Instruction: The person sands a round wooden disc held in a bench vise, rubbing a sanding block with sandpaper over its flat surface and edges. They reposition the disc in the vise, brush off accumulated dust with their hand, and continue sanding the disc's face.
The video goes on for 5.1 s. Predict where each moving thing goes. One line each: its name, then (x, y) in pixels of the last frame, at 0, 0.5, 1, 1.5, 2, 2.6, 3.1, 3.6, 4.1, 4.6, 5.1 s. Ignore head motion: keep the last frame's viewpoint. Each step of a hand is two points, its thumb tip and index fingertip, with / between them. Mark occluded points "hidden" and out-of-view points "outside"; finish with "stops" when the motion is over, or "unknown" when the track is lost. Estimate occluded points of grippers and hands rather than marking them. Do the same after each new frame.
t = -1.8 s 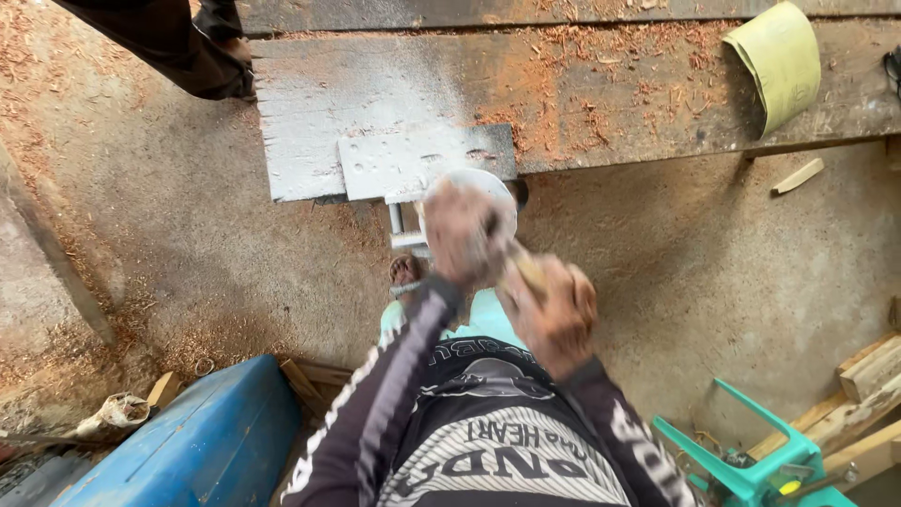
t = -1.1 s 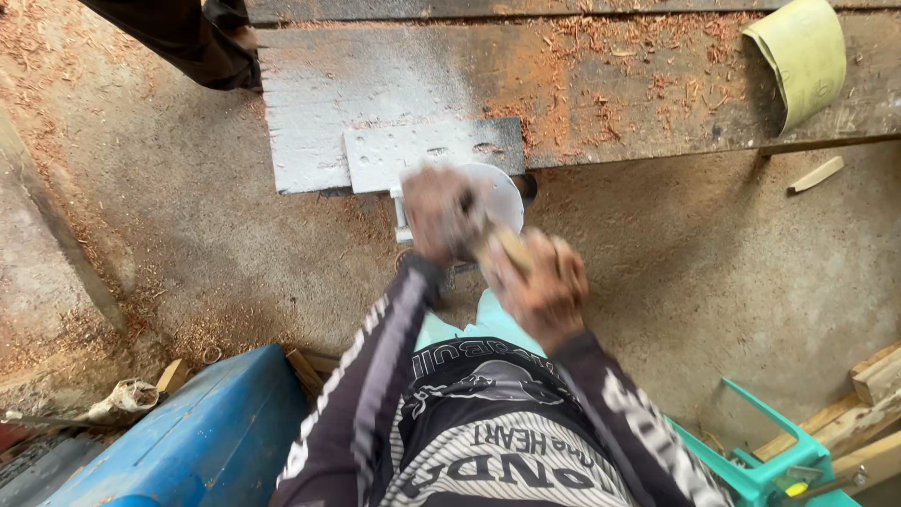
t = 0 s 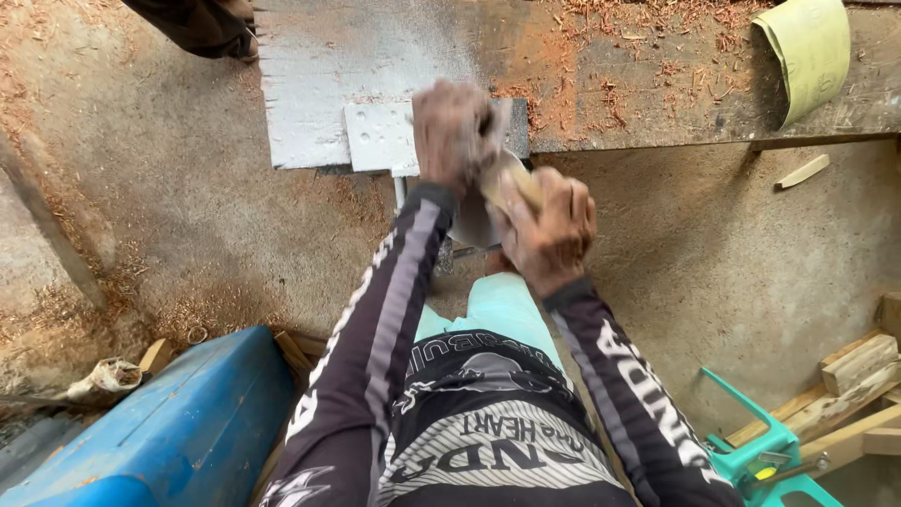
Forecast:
wooden sanding block with sandpaper: (501, 169) (508, 161) (473, 177) (482, 164) (498, 167) (504, 157) (469, 119) (482, 192) (410, 215) (399, 213) (403, 164)
left hand: (502, 113)/(479, 131) (511, 104)/(490, 111) (470, 117)/(449, 140) (476, 106)/(456, 116) (500, 109)/(479, 123) (503, 93)/(482, 113) (459, 51)/(445, 66) (498, 227)/(478, 153) (424, 208)/(406, 178) (432, 205)/(417, 178) (439, 183)/(415, 174)
right hand: (492, 207)/(508, 182) (501, 201)/(514, 177) (468, 217)/(476, 190) (478, 201)/(491, 181) (494, 203)/(507, 182) (501, 194)/(510, 170) (473, 154)/(484, 124) (513, 223)/(513, 176) (607, 194)/(609, 170) (575, 245)/(576, 236) (584, 235)/(585, 225)

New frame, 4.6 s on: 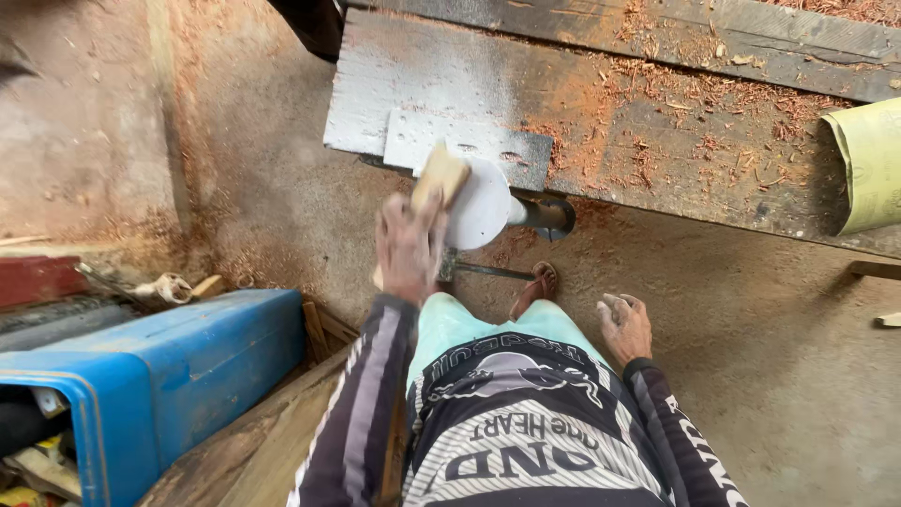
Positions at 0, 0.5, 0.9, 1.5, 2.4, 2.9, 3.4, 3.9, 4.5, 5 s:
wooden sanding block with sandpaper: (424, 214) (443, 174) (441, 176) (476, 239) (432, 205) (430, 173) (455, 198) (468, 247) (425, 195) (440, 195)
left hand: (456, 215)/(448, 188) (470, 199)/(451, 186) (468, 190)/(460, 158) (482, 228)/(484, 197) (465, 209)/(455, 179) (460, 186)/(442, 171) (477, 209)/(452, 196) (481, 246)/(477, 217) (452, 207)/(443, 182) (469, 204)/(457, 178)

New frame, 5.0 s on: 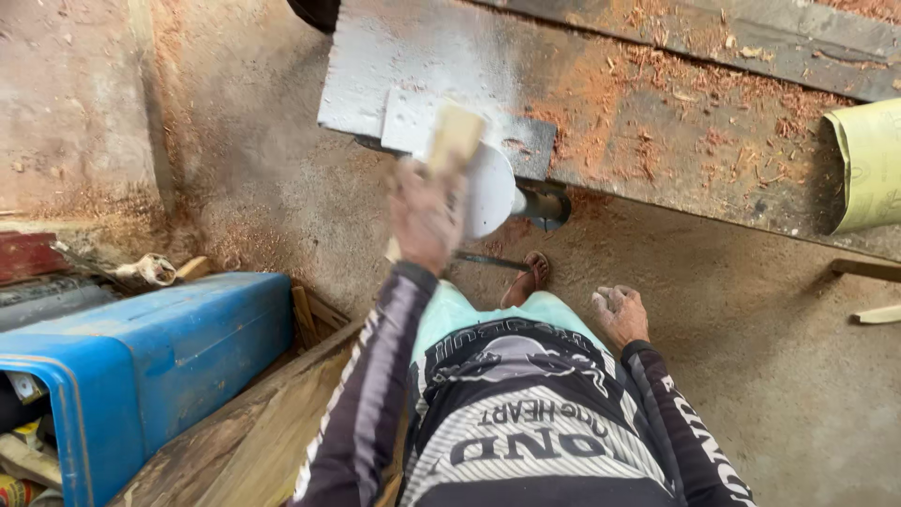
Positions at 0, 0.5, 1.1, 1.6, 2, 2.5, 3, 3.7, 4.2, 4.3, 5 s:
wooden sanding block with sandpaper: (438, 180) (487, 187) (450, 221) (422, 175) (426, 191) (443, 162) (464, 176) (424, 198) (447, 171) (480, 187) (432, 176)
left hand: (468, 191)/(457, 163) (492, 207)/(491, 178) (478, 219)/(478, 190) (456, 193)/(443, 158) (455, 195)/(453, 162) (475, 187)/(470, 152) (482, 198)/(479, 164) (453, 203)/(451, 181) (474, 190)/(468, 160) (492, 203)/(490, 173) (454, 185)/(450, 152)

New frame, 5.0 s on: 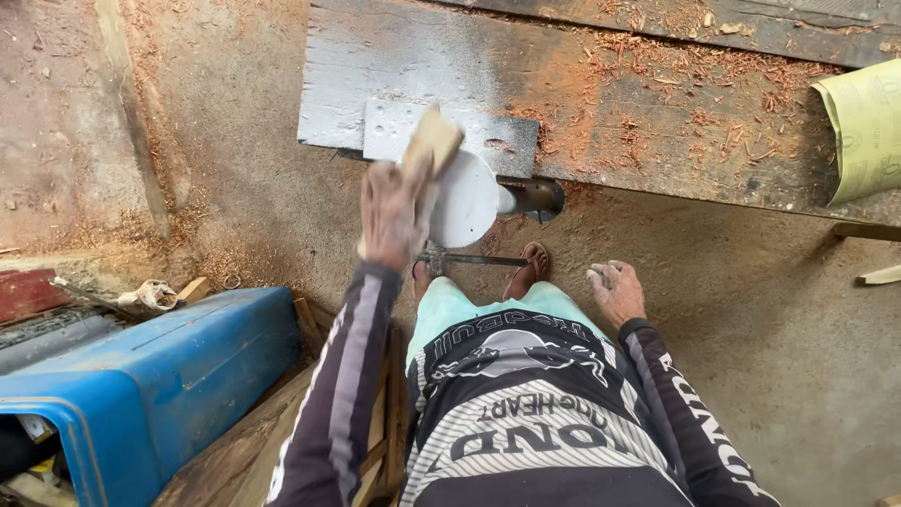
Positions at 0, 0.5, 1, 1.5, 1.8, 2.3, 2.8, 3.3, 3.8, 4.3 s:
wooden sanding block with sandpaper: (414, 183) (420, 166) (435, 175) (470, 192) (425, 185) (401, 283) (507, 290) (721, 311) (631, 272) (627, 302)
left hand: (437, 189)/(430, 157) (448, 179)/(439, 145) (463, 187)/(453, 150) (494, 213)/(489, 184) (452, 195)/(449, 160) (423, 300)/(442, 270) (520, 339)/(548, 314) (526, 238)/(515, 178) (481, 249)/(459, 195) (511, 249)/(505, 162)
right hand: (582, 266)/(590, 257) (580, 274)/(586, 265) (584, 278)/(591, 267) (581, 273)/(586, 263) (586, 267)/(592, 257) (612, 244)/(618, 227) (537, 354)/(564, 301) (715, 362)/(707, 338) (644, 319)/(639, 295) (624, 349)/(626, 326)

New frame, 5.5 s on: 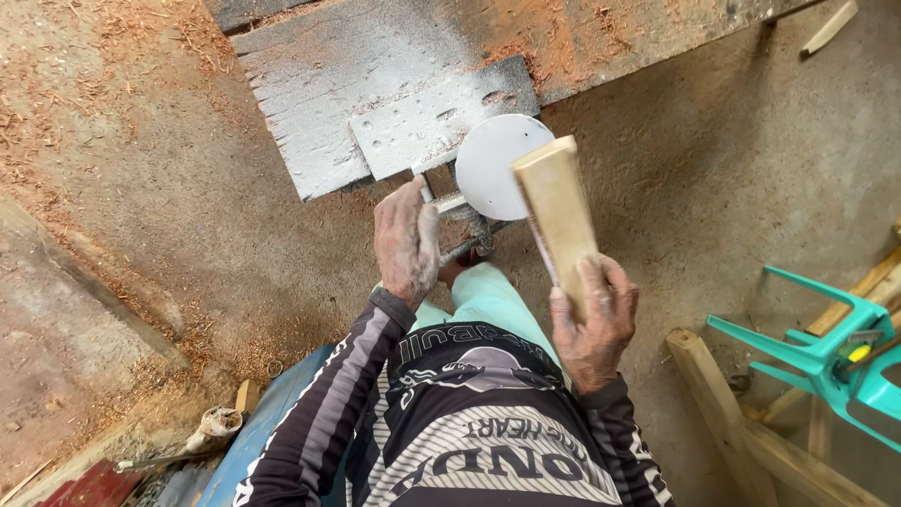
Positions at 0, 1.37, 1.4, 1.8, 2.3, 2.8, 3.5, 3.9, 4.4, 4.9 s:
wooden sanding block with sandpaper: (563, 230) (513, 180) (511, 182) (528, 170) (549, 173) (536, 164) (477, 230) (481, 224) (493, 236) (504, 228)
left hand: (429, 208)/(420, 181) (538, 92)/(543, 49) (539, 90)/(546, 49) (570, 75)/(574, 31) (599, 81)/(604, 48) (581, 88)/(581, 54) (485, 150)/(484, 106) (499, 140)/(501, 101) (520, 154)/(524, 112) (544, 159)/(549, 98)
right hand: (558, 289)/(585, 259) (485, 233)/(508, 212) (484, 231)/(509, 210) (491, 221)/(522, 202) (512, 221)/(548, 204) (507, 210)/(535, 196) (468, 264)/(477, 240) (467, 263)/(484, 238) (471, 268)/(492, 245) (483, 266)/(506, 242)

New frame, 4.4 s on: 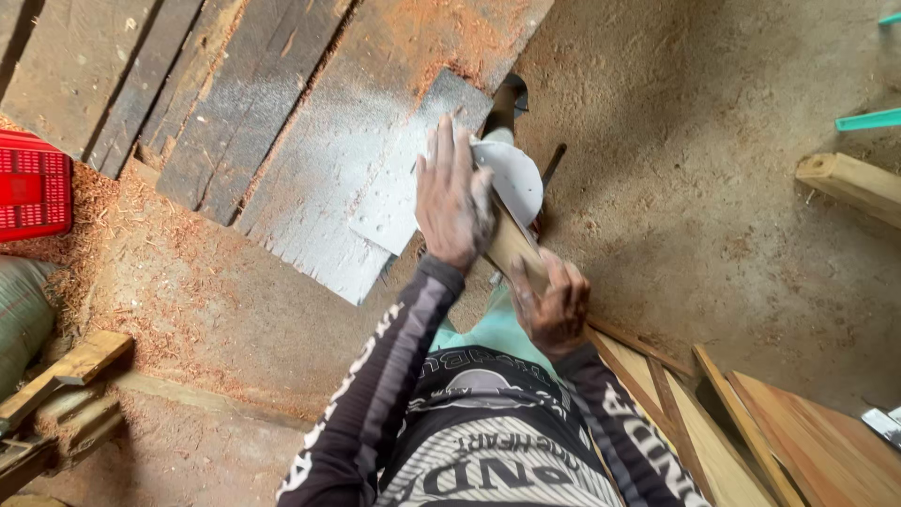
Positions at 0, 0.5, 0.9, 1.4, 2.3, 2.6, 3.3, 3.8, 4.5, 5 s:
wooden sanding block with sandpaper: (507, 239) (511, 226) (500, 226) (484, 238) (499, 192) (508, 167) (494, 212) (513, 219) (527, 165) (516, 241)
left hand: (482, 155)/(462, 115) (506, 145)/(473, 90) (476, 155)/(431, 108) (448, 161)/(420, 121) (480, 101)/(450, 49) (492, 70)/(461, 22) (465, 126)/(434, 77) (497, 133)/(462, 81) (512, 66)/(482, 12) (494, 189)/(446, 146)
right hand: (510, 272)/(509, 249) (520, 263)/(520, 239) (515, 262)/(508, 241) (503, 265)/(491, 250) (501, 240)/(511, 217) (513, 223)/(522, 196) (501, 255)/(503, 234) (514, 257)/(521, 230) (527, 206)/(537, 183) (534, 274)/(526, 254)

